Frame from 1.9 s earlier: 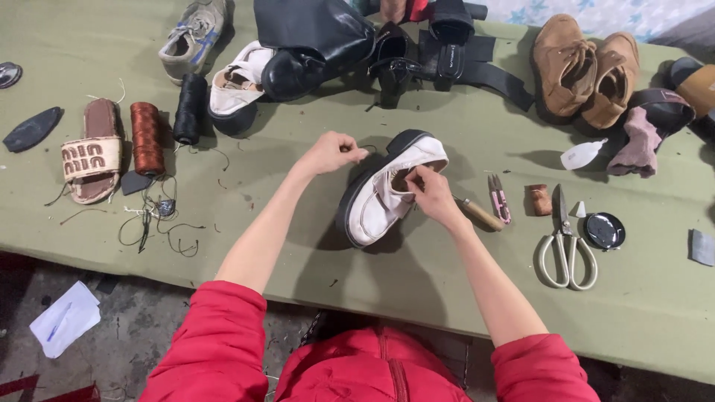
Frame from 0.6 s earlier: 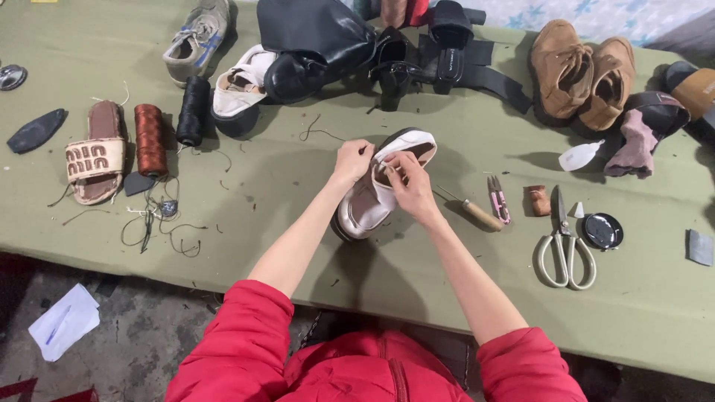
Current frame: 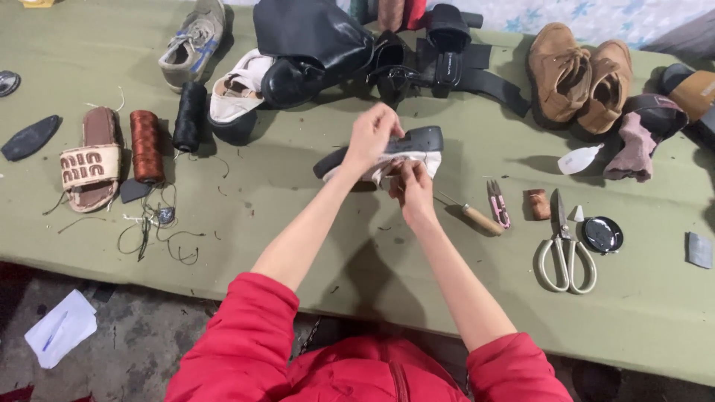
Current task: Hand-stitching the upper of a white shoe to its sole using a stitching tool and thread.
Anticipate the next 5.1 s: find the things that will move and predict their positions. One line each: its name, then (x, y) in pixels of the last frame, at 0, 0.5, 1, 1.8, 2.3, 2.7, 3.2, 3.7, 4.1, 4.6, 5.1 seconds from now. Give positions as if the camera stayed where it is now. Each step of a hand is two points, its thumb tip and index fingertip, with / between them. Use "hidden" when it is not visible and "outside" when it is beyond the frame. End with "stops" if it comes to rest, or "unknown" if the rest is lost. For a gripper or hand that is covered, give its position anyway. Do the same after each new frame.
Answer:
length of dark stitching thread: (395, 136) (383, 128) (381, 125) (376, 129) (374, 136) (317, 133) (295, 192) stops
left hand: (394, 115)/(398, 127) (381, 105)/(380, 117) (381, 103)/(384, 114) (379, 107)/(383, 118) (355, 91)/(361, 102) (235, 84)/(246, 92) (203, 136)/(203, 137) (387, 169)/(383, 153) (387, 158)/(385, 147) (387, 158)/(387, 135) (386, 142)/(383, 140)
right hand: (405, 162)/(400, 167) (420, 163)/(415, 166) (424, 170)/(420, 172) (405, 172)/(397, 174) (401, 169)/(397, 170) (401, 168)/(397, 171) (402, 170)/(399, 169) (401, 168)/(397, 170) (408, 172)/(404, 175) (404, 170)/(402, 170) (396, 160)/(390, 171)

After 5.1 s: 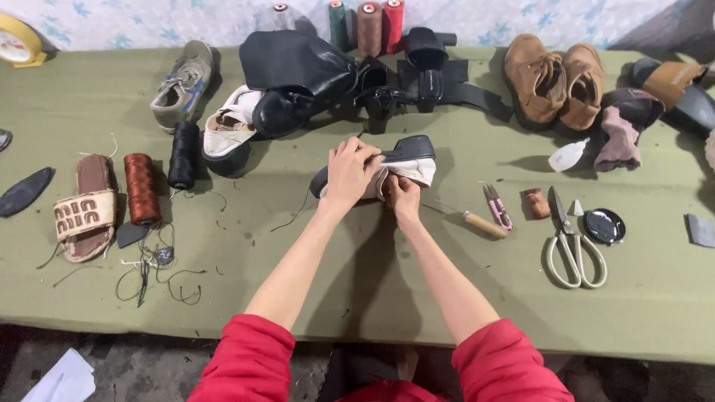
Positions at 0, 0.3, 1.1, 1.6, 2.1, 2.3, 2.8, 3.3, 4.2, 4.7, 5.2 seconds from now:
length of dark stitching thread: (295, 217) (295, 217) (295, 217) (284, 221) (287, 208) (285, 214) (320, 180) (361, 140) (302, 185) stops
left hand: (380, 158)/(377, 156) (375, 155)/(370, 155) (371, 146)/(367, 146) (367, 132)/(364, 131) (369, 129)/(365, 129) (366, 131)/(362, 130) (364, 136)/(360, 136) (361, 143)/(357, 150) (389, 186)/(381, 156) (377, 192)/(378, 173) (381, 189)/(386, 180)
right hand: (391, 176)/(386, 188) (392, 177)/(388, 186) (385, 179)/(383, 192) (396, 181)/(387, 182) (390, 184)/(386, 176) (386, 186)/(384, 185) (393, 189)/(389, 189) (384, 200)/(381, 200) (387, 203)/(382, 203) (441, 217)/(436, 207) (481, 230)/(488, 213)

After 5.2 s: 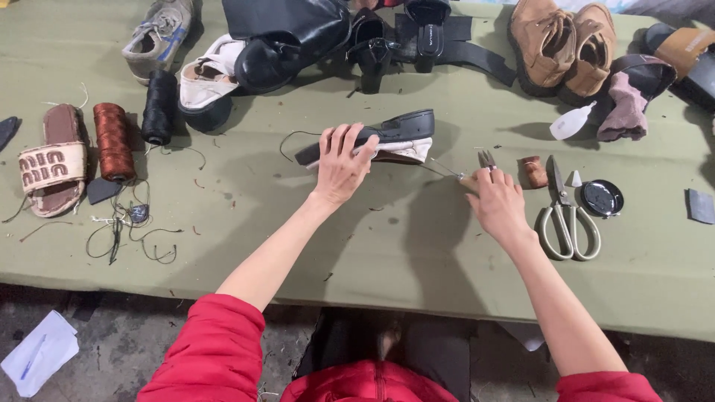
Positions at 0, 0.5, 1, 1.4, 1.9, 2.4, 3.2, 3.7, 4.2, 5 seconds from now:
white loafer with black sole: (371, 140) (366, 129) (353, 154) (354, 155) (355, 158) (354, 159) stops
wooden-handled stitching awl: (468, 182) (428, 177) (382, 170) (379, 158) (375, 151) (372, 160) (361, 157) (360, 154) (363, 159) (360, 152)
left hand: (367, 149)/(372, 138) (360, 129)/(364, 117) (345, 138)/(349, 126) (353, 144)/(352, 132) (353, 151)/(354, 134) (344, 141)/(348, 136) (344, 146)/(351, 140) (347, 151)/(353, 145) stops
right hand: (471, 198)/(479, 180) (432, 189)/(432, 179) (388, 181)/(383, 165) (384, 170)/(382, 156) (381, 161)/(379, 146) (381, 167)/(383, 163) (368, 171)/(371, 167) (369, 167)/(373, 170) (372, 170)/(372, 170) (369, 164)/(372, 165)

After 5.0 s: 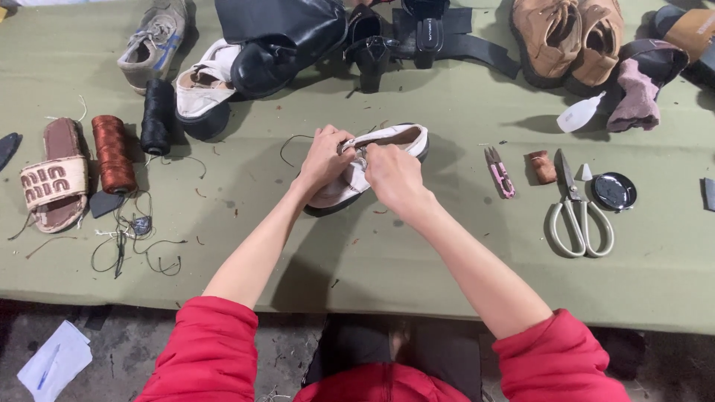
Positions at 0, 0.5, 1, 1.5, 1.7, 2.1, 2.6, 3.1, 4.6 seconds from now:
left hand: (352, 155)/(356, 147) (353, 154)/(356, 146) (353, 156)/(354, 150) (355, 156)/(357, 152) (355, 157)/(356, 153) (353, 156)/(356, 154) (354, 158)/(356, 155) (355, 158)/(356, 154) (368, 174)/(372, 170)
right hand: (375, 167)/(377, 168) (375, 155)/(378, 158) (373, 158)/(376, 162) (375, 169)/(370, 160) (380, 163)/(379, 156) (378, 175)/(371, 161) (375, 174)/(371, 166) (375, 164)/(378, 168) (380, 190)/(382, 183)

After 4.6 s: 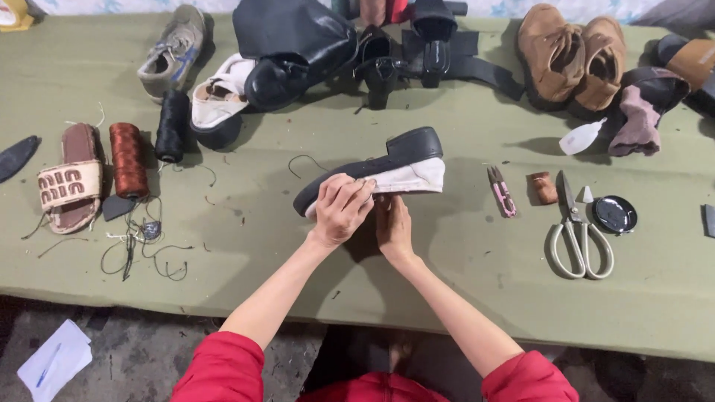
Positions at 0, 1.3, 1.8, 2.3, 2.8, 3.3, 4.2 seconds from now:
white loafer with black sole: (373, 174) (374, 175) (374, 170) (380, 180) (380, 180) (380, 184) (394, 169)
wooden-handled stitching awl: hidden hidden (386, 198) hidden hidden hidden (402, 188)
left hand: (369, 189)/(373, 185) (369, 192)/(373, 187) (365, 183)/(359, 159) (381, 167)/(368, 166) (375, 170)/(377, 165) (376, 170)/(378, 168) (388, 165)/(395, 160)
right hand: (381, 204)/(384, 197) (381, 205)/(387, 202) (381, 202)/(384, 192) (392, 186)/(399, 179) (387, 179)/(397, 182) (387, 177)/(397, 182) (398, 192)/(408, 187)

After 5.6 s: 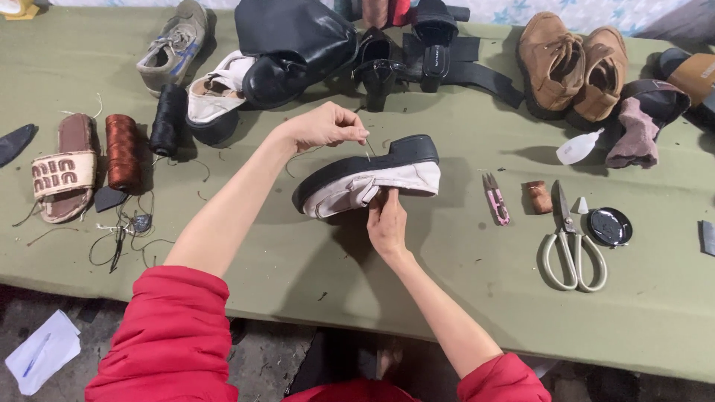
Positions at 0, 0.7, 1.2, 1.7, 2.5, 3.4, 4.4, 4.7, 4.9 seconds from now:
length of dark stitching thread: (368, 144) (367, 149) (368, 147) (366, 150) (372, 155) (298, 154) (304, 157) stops
left hand: (367, 138)/(364, 145) (357, 146)/(356, 148) (360, 140)/(358, 143) (362, 143)/(359, 147) (365, 163)/(362, 165) (292, 106)/(293, 113) (367, 151)/(368, 150) (370, 147)/(370, 149) (375, 146)/(374, 149)

